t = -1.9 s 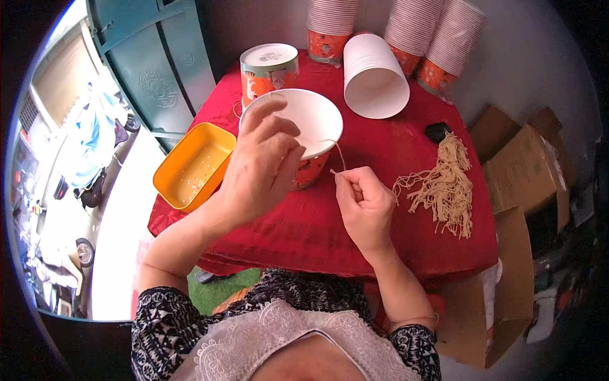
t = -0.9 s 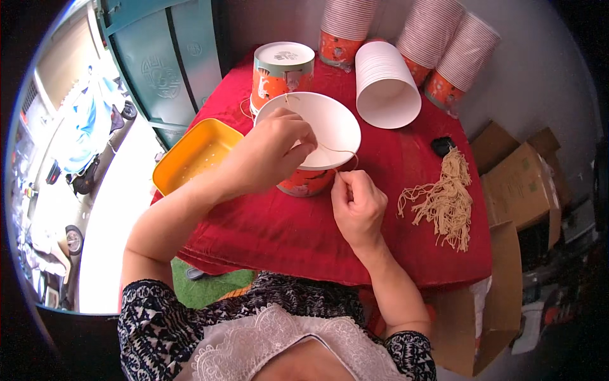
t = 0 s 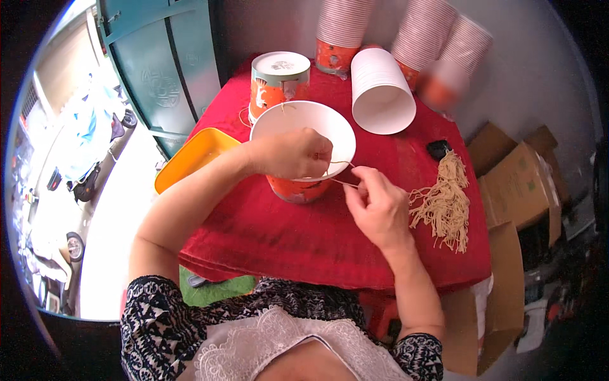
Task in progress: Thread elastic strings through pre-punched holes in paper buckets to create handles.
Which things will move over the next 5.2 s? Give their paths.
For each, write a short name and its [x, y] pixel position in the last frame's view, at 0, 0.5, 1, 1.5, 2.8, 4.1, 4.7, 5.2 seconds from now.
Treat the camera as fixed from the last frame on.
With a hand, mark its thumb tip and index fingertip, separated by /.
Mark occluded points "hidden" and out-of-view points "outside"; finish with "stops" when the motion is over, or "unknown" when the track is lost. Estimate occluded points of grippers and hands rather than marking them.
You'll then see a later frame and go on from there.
orange printed paper bucket: [303, 150] [297, 145] [312, 139] [310, 145] [306, 147] stops
beige elastic string: [344, 163] [340, 153] [310, 142] [316, 156] [307, 172] [303, 184] stops
left hand: [322, 168]/[319, 166] [328, 169]/[324, 164] [327, 184]/[324, 179] [319, 193]/[317, 186] [330, 192]/[330, 187] [326, 190]/[325, 189] [326, 192]/[323, 187] [324, 187]/[322, 190]
right hand: [349, 185]/[357, 171] [354, 172]/[350, 161] [348, 174]/[353, 178] [344, 199]/[339, 188] [349, 196]/[338, 182] [336, 191]/[335, 180] [338, 189]/[339, 185] [334, 196]/[336, 193]

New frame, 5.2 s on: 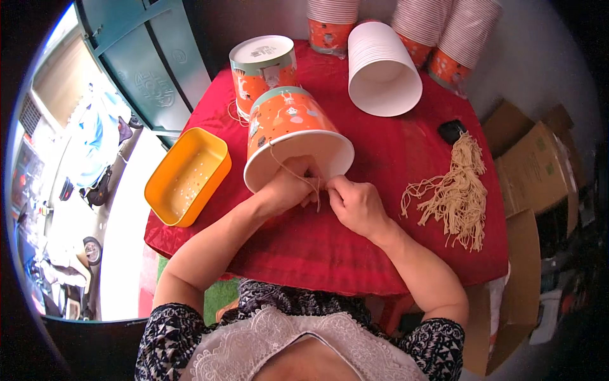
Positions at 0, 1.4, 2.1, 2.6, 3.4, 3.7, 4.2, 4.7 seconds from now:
beige elastic string: [299, 177] [295, 195] [295, 198] [291, 193] [298, 197] [300, 193] [305, 202] [310, 179]
right hand: [332, 191]/[333, 187] [339, 181]/[332, 168] [335, 189]/[338, 183] [336, 196]/[334, 191] [341, 193]/[338, 187] [344, 183]/[345, 177] [337, 191]/[333, 178] [341, 196]/[345, 194]

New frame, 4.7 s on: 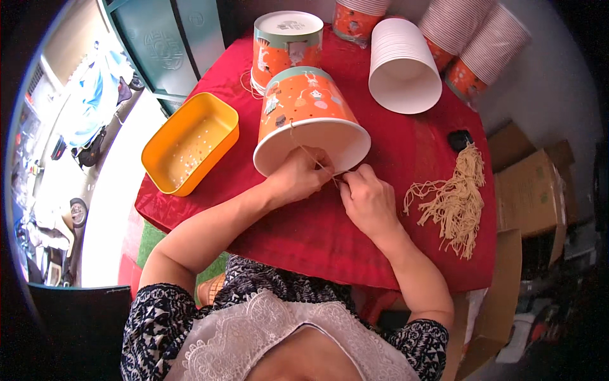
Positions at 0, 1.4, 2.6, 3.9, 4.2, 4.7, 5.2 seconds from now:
beige elastic string: [318, 163] [316, 178] [311, 170] [308, 175] [306, 173] [303, 171] [309, 180]
left hand: [333, 171]/[329, 174] [330, 176]/[327, 174] [327, 165]/[327, 171] [324, 180]/[325, 173] stops
right hand: [347, 184]/[351, 183] [344, 177]/[350, 167] [337, 177]/[339, 170] [338, 177]/[341, 172] stops

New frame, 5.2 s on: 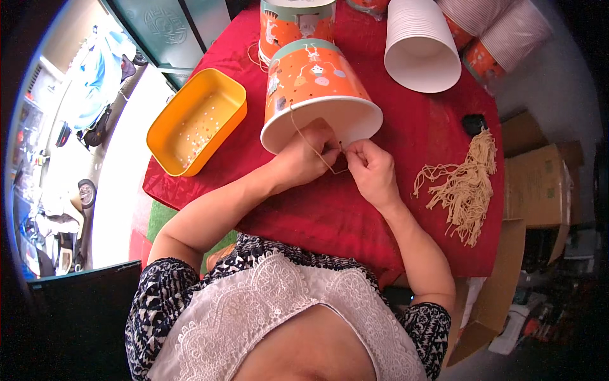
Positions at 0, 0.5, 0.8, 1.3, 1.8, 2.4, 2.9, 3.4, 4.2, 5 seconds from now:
orange printed paper bucket: [318, 95] [316, 97] [314, 97] [314, 97] [311, 98] [312, 98] [317, 97] [359, 86] [358, 34] outside
beige elastic string: [320, 156] [319, 155] [319, 154] [317, 154] [318, 155] [320, 152] [336, 142] [369, 138] hidden hidden
left hand: [335, 154]/[334, 150] [337, 157]/[338, 153] [334, 155]/[335, 149] [338, 156]/[339, 151] [335, 149]/[331, 148] [335, 142]/[329, 139] [333, 143]/[331, 145] [287, 192]/[267, 188] [322, 27]/[323, 18] outside/[105, 20]
right hand: [349, 154]/[350, 152] [349, 154]/[348, 151] [349, 154]/[350, 151] [350, 153]/[350, 151] [351, 158]/[354, 155] [357, 164]/[362, 168] [372, 133]/[383, 121] [408, 125]/[400, 138] [363, 141]/[355, 105] [370, 149]/[374, 157]

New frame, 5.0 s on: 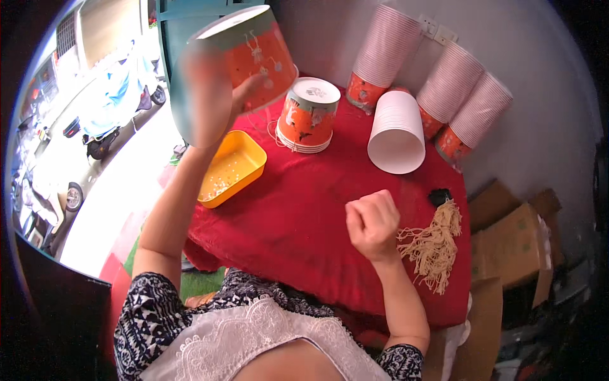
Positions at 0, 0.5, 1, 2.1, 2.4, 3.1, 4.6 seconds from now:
orange printed paper bucket: [245, 59] [286, 66] [319, 87] [313, 106] stops
left hand: [261, 79]/[192, 53] [291, 79]/[245, 50] [317, 102]/[282, 57] [311, 127]/[285, 77] [311, 127]/[285, 77] [313, 130]/[287, 81] [349, 222]/[333, 218]
right hand: [351, 204]/[354, 208] [360, 208]/[363, 210] [361, 211]/[364, 213] [360, 216]/[361, 218] unknown

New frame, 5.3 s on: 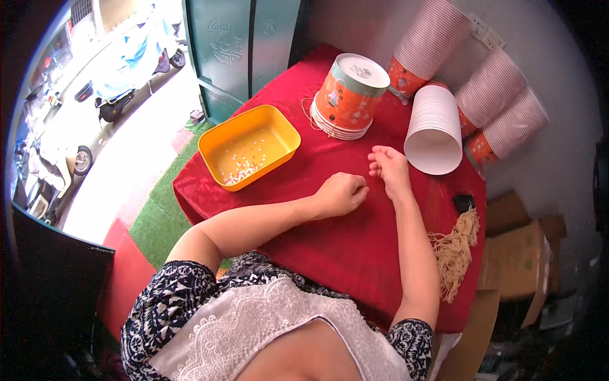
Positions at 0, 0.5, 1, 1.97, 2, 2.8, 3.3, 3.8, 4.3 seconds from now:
orange printed paper bucket: [351, 92] [351, 93] [365, 93] [402, 173] [400, 178] [379, 228] [384, 224] stops
stack of orange paper buckets with handles: [340, 127] [335, 125] [342, 118] [352, 160] [351, 165] [351, 200] [350, 203] stops
left hand: [366, 191]/[360, 192] [356, 178]/[355, 179] [339, 151]/[334, 145] [352, 157]/[364, 142] [352, 162]/[364, 147] [332, 226]/[341, 225] [335, 225]/[341, 231] [327, 233]/[337, 234] [328, 234]/[336, 230]
right hand: [377, 152]/[372, 150] [353, 105]/[372, 76] [386, 91]/[399, 89] [443, 172]/[453, 164] [440, 176]/[454, 164] [362, 238]/[387, 173] [341, 247]/[382, 179] [346, 232]/[386, 174] [347, 227]/[385, 172]

